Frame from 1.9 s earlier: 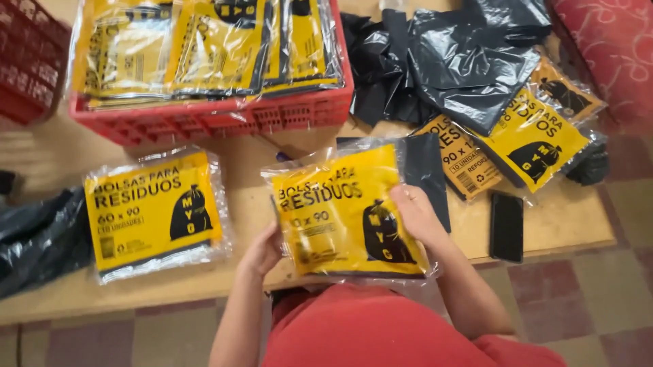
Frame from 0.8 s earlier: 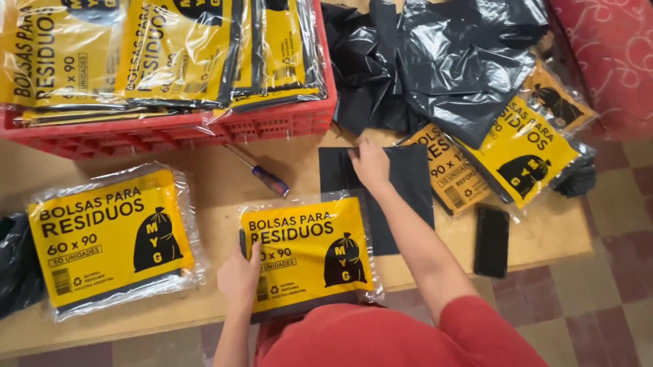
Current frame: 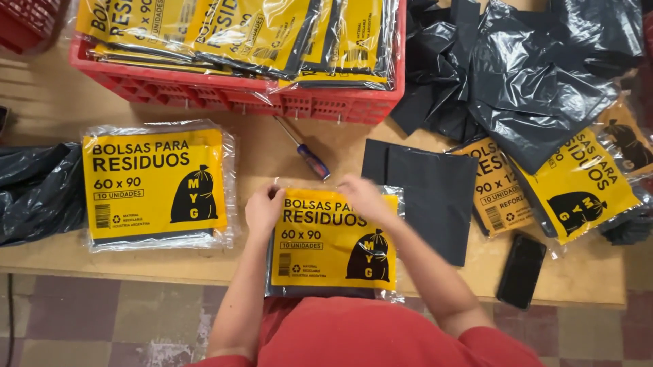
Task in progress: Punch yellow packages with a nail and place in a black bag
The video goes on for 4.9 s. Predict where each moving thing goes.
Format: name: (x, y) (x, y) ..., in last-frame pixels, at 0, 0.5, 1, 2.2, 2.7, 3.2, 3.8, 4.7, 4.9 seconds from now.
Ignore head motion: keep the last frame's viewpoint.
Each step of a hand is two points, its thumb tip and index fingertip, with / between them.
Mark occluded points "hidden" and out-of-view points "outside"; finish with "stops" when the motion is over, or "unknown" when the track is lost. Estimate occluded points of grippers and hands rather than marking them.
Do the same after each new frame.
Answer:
yellow 60x90 package: (335, 243) (332, 242) (334, 241) (334, 239) (161, 183) (148, 177) (154, 187) stops
yellow 60x90 package: (253, 33) (253, 33) (253, 33) (253, 33) (253, 33) (253, 33) outside outside (275, 34)
bent metal nail: hidden (290, 194) (290, 191) (404, 171) stops
left hand: (284, 191)/(281, 190) (285, 192)/(285, 189) (287, 193)/(289, 189) (285, 241)/(276, 239) (110, 182)/(89, 180) (102, 172)/(57, 158) (209, 66)/(206, 58) (262, 38)/(252, 54) (268, 33)/(256, 33)
right hand: (342, 191)/(336, 189) (293, 198)/(297, 203) (291, 197)/(291, 197) (347, 247)/(354, 237) (172, 179)/(201, 162) (174, 169)/(214, 147) (289, 66)/(281, 44) (264, 71)/(266, 63) (310, 70)/(319, 53)

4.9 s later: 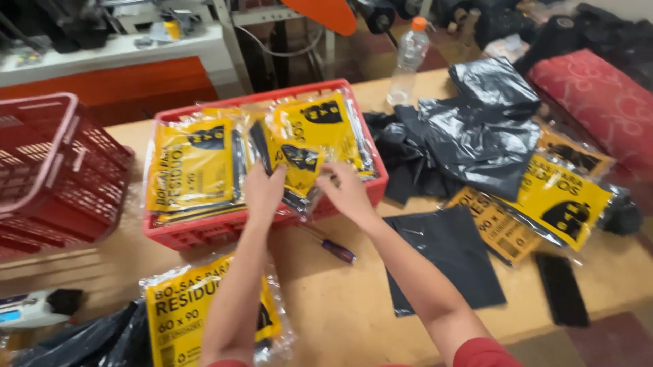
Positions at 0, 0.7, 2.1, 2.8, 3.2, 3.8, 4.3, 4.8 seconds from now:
yellow 60x90 package: (291, 165) (390, 307) (394, 308) (391, 309) (388, 311) (388, 309) (394, 314) (395, 315)
bent metal nail: (410, 232) (410, 232) (423, 219) (344, 282) (335, 280) (337, 277) (404, 224) (416, 226)
left hand: (284, 166)/(275, 169) (346, 316)/(347, 314) (328, 282)/(325, 281) (326, 281)/(328, 276) (329, 280)/(329, 275) (332, 279)/(334, 272) (342, 274)/(337, 273) (342, 300)/(322, 298)
right hand: (317, 179)/(319, 167) (426, 299)/(420, 295) (425, 237)/(426, 232) (346, 279)/(353, 285) (347, 280)/(349, 281) (344, 280)/(346, 281) (405, 228)/(410, 222) (435, 291)/(452, 280)

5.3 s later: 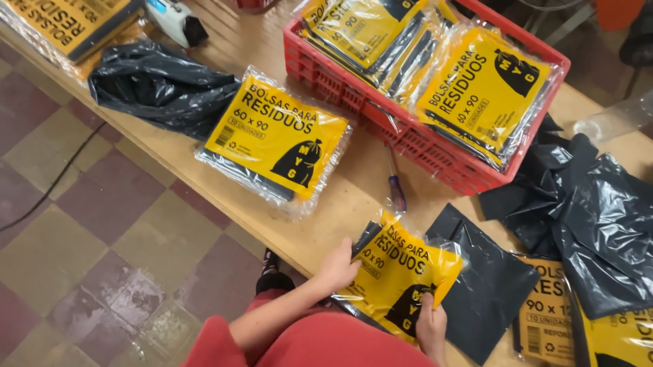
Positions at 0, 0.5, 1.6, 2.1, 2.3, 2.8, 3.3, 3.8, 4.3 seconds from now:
yellow 60x90 package: (400, 277) (282, 138) hidden hidden hidden hidden hidden hidden hidden
stack of yellow 60x90 packages: (273, 145) (273, 145) (291, 179) (310, 197) stops
black plastic bag with rolled rim: (163, 88) (163, 88) (163, 88) (163, 88) (180, 100) (228, 131) (237, 155) (238, 133) (247, 134)
left hand: (358, 260)/(354, 253) (236, 113)/(229, 110) (262, 158)/(260, 162) (192, 128)/(197, 128) (143, 89)/(145, 91) (189, 144)/(190, 120) (212, 117)/(211, 118) (180, 123)/(187, 112) (212, 133)/(213, 116)
right hand: (429, 293)/(419, 305) (318, 146)/(319, 144) (342, 198)/(335, 206) (391, 231)/(393, 250) (339, 154)/(351, 132) (246, 142)/(250, 120) (255, 126)/(254, 130) (269, 127)/(277, 123) (267, 149)/(282, 115)

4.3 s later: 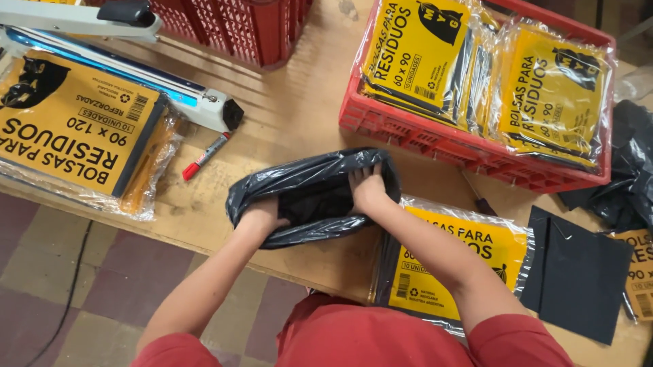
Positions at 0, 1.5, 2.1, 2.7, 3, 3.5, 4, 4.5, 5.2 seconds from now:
stack of yellow 60x90 packages: (457, 267) (461, 269) (476, 295) (446, 322) (416, 279) (329, 195) (332, 194) (331, 227) (346, 227)
black plastic bag with rolled rim: (312, 198) (305, 190) (305, 190) (305, 190) (305, 190) (305, 190) (270, 220) (278, 253) (286, 220)
left hand: (290, 216)/(278, 195) (397, 274)/(373, 251) (434, 292)/(423, 282) (402, 338)/(387, 327) (369, 318)/(340, 288) (307, 197)/(289, 195) (291, 273)/(291, 274) (267, 245)/(267, 249) (320, 168)/(321, 158)
right hand: (351, 213)/(351, 171) (493, 249)/(533, 233) (491, 290)/(477, 279) (469, 326)/(459, 293) (446, 275)/(446, 256) (352, 197)/(354, 186) (356, 194)/(359, 183) (359, 231)/(364, 213) (353, 234)/(355, 219)

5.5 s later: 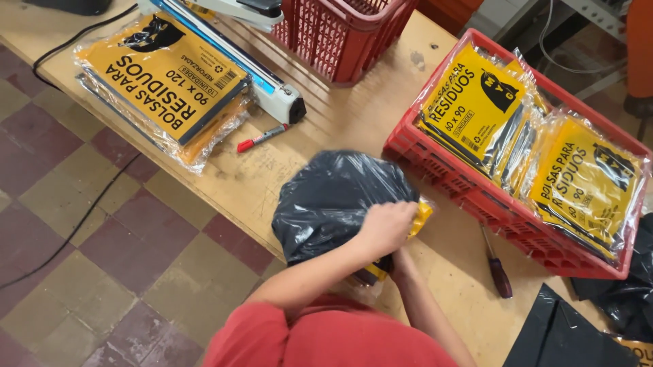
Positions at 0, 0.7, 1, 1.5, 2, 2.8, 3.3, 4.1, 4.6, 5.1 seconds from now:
stack of yellow 60x90 packages: (393, 240) (382, 237) (371, 243) (373, 236) (365, 231) (356, 219) (359, 223) (352, 217) (325, 200) (312, 188)
black plastic bag with rolled rim: (337, 206) (334, 204) (326, 199) (319, 199) (310, 198) (301, 188) (298, 188) (306, 195) (308, 189) (316, 189)
left hand: (410, 221)/(412, 213) (332, 263)/(311, 255) (291, 252)/(295, 249) (300, 273)/(295, 255) (342, 318)/(335, 316) (355, 285)/(361, 269) (347, 256)/(351, 239) (317, 278)/(313, 277) (331, 276)/(321, 273) (339, 189)/(348, 172)
right hand: (372, 235)/(375, 234) (376, 234)/(373, 233) (364, 239)/(362, 237) (363, 238)/(360, 234) (355, 231)/(352, 228) (345, 220)/(353, 222) (346, 223)/(354, 223) (378, 184)/(385, 193) (367, 147)/(377, 157) (365, 148)/(378, 156)

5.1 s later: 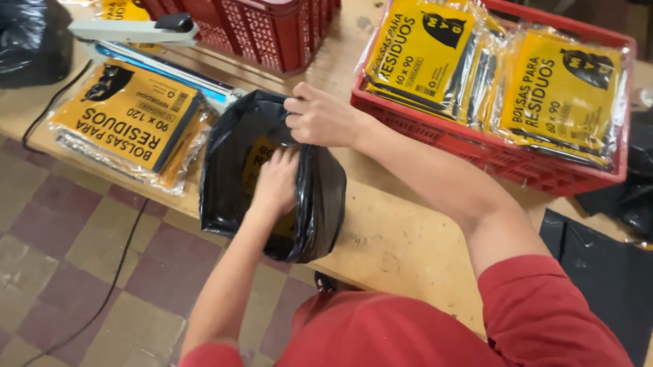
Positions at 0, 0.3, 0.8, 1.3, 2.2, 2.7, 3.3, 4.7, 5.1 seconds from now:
stack of yellow 60x90 packages: (267, 178) (271, 178) (264, 168) (281, 189) (281, 189) (281, 189) (267, 163) (305, 136) (305, 136)
black plastic bag with rolled rim: (273, 178) (285, 167) (284, 179) (287, 201) (294, 196) (296, 199) (276, 164) (316, 137) (316, 137)
yellow 60x90 package: (559, 90) (559, 90) (559, 90) (559, 90) (559, 90) (559, 90) (559, 90) (554, 85) (546, 87)
left hand: (296, 173)/(302, 154) (311, 161)/(311, 156) (302, 165)/(305, 174) (254, 157)/(242, 158) (248, 141)/(247, 139) (251, 153)/(250, 154) (235, 136)/(233, 125) (537, 140)/(547, 104) (540, 119)/(554, 112)
right hand: (286, 126)/(302, 130) (296, 110)/(313, 118) (310, 135)/(323, 132) (262, 161)/(267, 143) (253, 162)/(256, 154) (258, 159)/(269, 151) (273, 164)/(265, 144) (575, 125)/(601, 121) (606, 117)/(599, 124)

